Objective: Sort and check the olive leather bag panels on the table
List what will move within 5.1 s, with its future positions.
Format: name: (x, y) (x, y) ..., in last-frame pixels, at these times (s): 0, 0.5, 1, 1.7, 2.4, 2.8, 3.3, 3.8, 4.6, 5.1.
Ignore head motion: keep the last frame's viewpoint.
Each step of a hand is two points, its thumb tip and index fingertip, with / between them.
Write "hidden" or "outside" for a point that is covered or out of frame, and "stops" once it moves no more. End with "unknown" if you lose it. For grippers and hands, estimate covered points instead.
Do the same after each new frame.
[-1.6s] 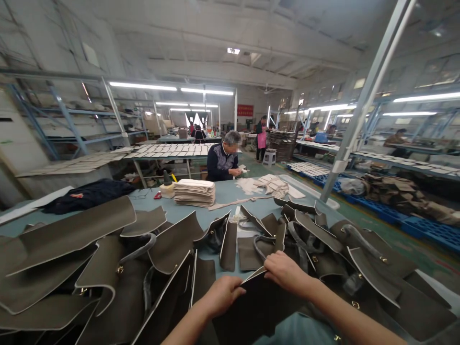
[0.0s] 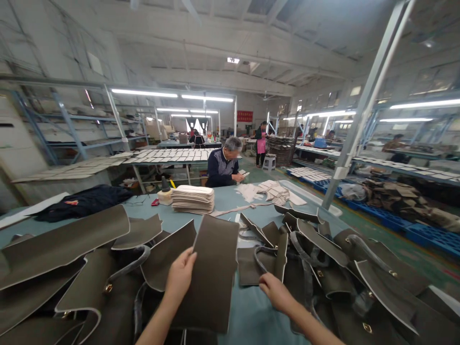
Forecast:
olive leather bag panel: (210, 273) (185, 246) stops
olive leather bag panel with handle: (253, 266) (254, 254) (252, 272) (259, 268) (246, 270) (111, 243) (116, 251) stops
olive leather bag panel with handle: (281, 254) (281, 254) (281, 254) (281, 254) (281, 254) (277, 268) (266, 268) (233, 292) (224, 276) hidden
olive leather bag panel with handle: (257, 231) (257, 231) (257, 231) (257, 231) (257, 231) (257, 231) (257, 231) (257, 231) (257, 231) (249, 225)
left hand: (195, 252)/(197, 249) (186, 263)/(188, 256) (225, 275)/(210, 255) (236, 301)/(243, 285) (219, 279)/(229, 265) (149, 258)/(157, 238) (187, 268)/(185, 256) (230, 298)/(231, 293) (213, 285)/(220, 263) unknown
right hand: (262, 283)/(260, 284) (253, 266)/(248, 267) (277, 250)/(271, 244) (263, 287)/(258, 284) (259, 295)/(252, 286) (266, 290)/(277, 277) (270, 283)/(262, 271) (258, 310)/(253, 290) (265, 257)/(262, 254) (261, 233)/(258, 237)

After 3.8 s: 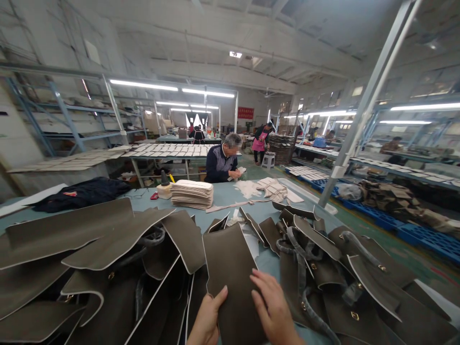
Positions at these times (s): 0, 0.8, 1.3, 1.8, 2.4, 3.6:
olive leather bag panel with handle: (231, 280) (223, 266) hidden hidden hidden hidden
olive leather bag panel with handle: (254, 228) (254, 228) (247, 219) (242, 254) (250, 291) (248, 245)
left hand: (228, 286)/(229, 282) (212, 274)/(219, 254) unknown
right hand: (254, 297)/(250, 278) (262, 250)/(259, 247) (258, 228)/(256, 231) unknown

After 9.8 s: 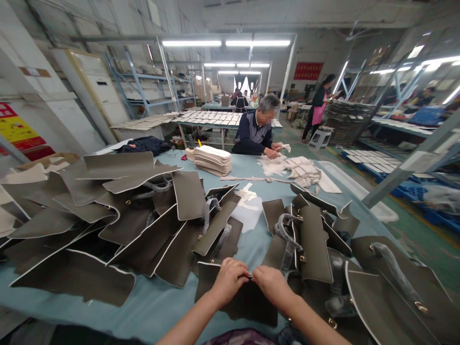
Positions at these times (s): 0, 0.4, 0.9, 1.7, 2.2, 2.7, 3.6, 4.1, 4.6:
olive leather bag panel with handle: (237, 293) (238, 294) (237, 296) (234, 298) (236, 263) (189, 202) (197, 247) stops
olive leather bag panel with handle: (314, 243) (314, 243) (314, 243) (314, 243) (314, 243) (310, 243) (241, 258) (248, 267) (220, 206)
left hand: (247, 279)/(248, 278) (233, 272)/(233, 275) (235, 276)/(236, 277) (230, 275)/(231, 275) (215, 239)/(217, 242) (196, 229)/(197, 222) (233, 258)/(236, 253) (235, 262)/(236, 256) (208, 197)/(203, 185)
right hand: (255, 278)/(257, 281) (252, 279)/(254, 281) (244, 278)/(246, 280) (237, 277)/(239, 280) (293, 252)/(288, 244) (315, 239)/(318, 234) (261, 255)/(256, 244) (263, 244)/(259, 251) (291, 238)/(288, 232)

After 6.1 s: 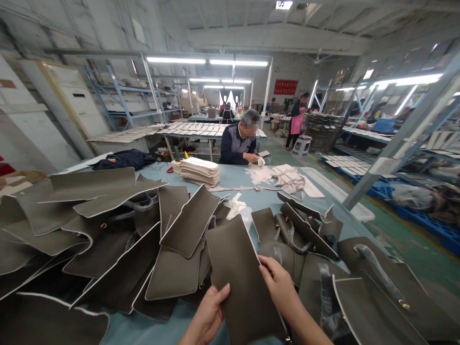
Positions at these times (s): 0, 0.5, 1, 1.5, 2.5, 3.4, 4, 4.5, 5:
olive leather bag panel with handle: (241, 278) (209, 222) (177, 209) (175, 217) stops
olive leather bag panel with handle: hidden (267, 291) (258, 273) (257, 286) (249, 294) (256, 294) (250, 293) (250, 298) (253, 290)
left hand: (230, 285)/(236, 275) (196, 226)/(193, 219) (198, 234)/(198, 226) (237, 269)/(243, 269) (254, 279)/(250, 282) (239, 274)/(236, 282) (245, 274)/(242, 288) (242, 271)/(242, 284) (249, 270)/(253, 281)
right hand: (261, 266)/(255, 259) (274, 261)/(271, 255) (275, 254)/(275, 245) (275, 252)/(269, 247) (254, 266)/(255, 269) (263, 273)/(265, 277) (263, 269)/(260, 273) (264, 301)/(258, 297) (265, 297)/(262, 290)

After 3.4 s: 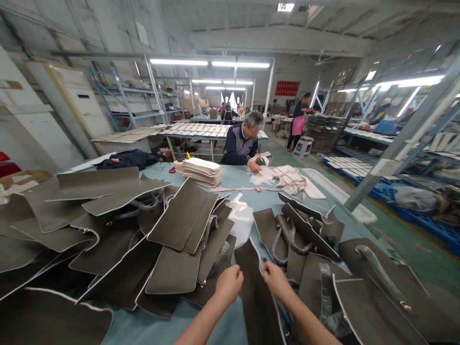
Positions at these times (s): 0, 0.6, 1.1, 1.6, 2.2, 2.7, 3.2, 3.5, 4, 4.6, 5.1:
olive leather bag panel with handle: (257, 292) (251, 291) (251, 296) (254, 288) (263, 281) (260, 287) (254, 290) (251, 300) (251, 301) (252, 299) (252, 254)
olive leather bag panel with handle: (361, 309) (361, 309) (361, 309) (361, 309) (361, 309) (361, 309) (361, 309) (361, 309) (361, 309) (361, 309) (371, 315)
left hand: (240, 273)/(237, 280) (246, 272)/(243, 286) (243, 269)/(243, 282) (250, 269)/(254, 279) (255, 267)/(258, 278) (237, 262)/(240, 250) (229, 278)/(234, 279) (245, 275)/(247, 277) (247, 273)/(248, 278) (248, 277)/(249, 282) (230, 237)/(231, 236)
right hand: (264, 272)/(265, 275) (263, 268)/(261, 272) (265, 299)/(259, 295) (266, 295)/(262, 288) (275, 285)/(270, 283) (277, 278)/(279, 279) (273, 260)/(276, 263) (264, 265)/(268, 266) (262, 270)/(260, 262) (259, 278)/(265, 280) (328, 259)/(321, 254)

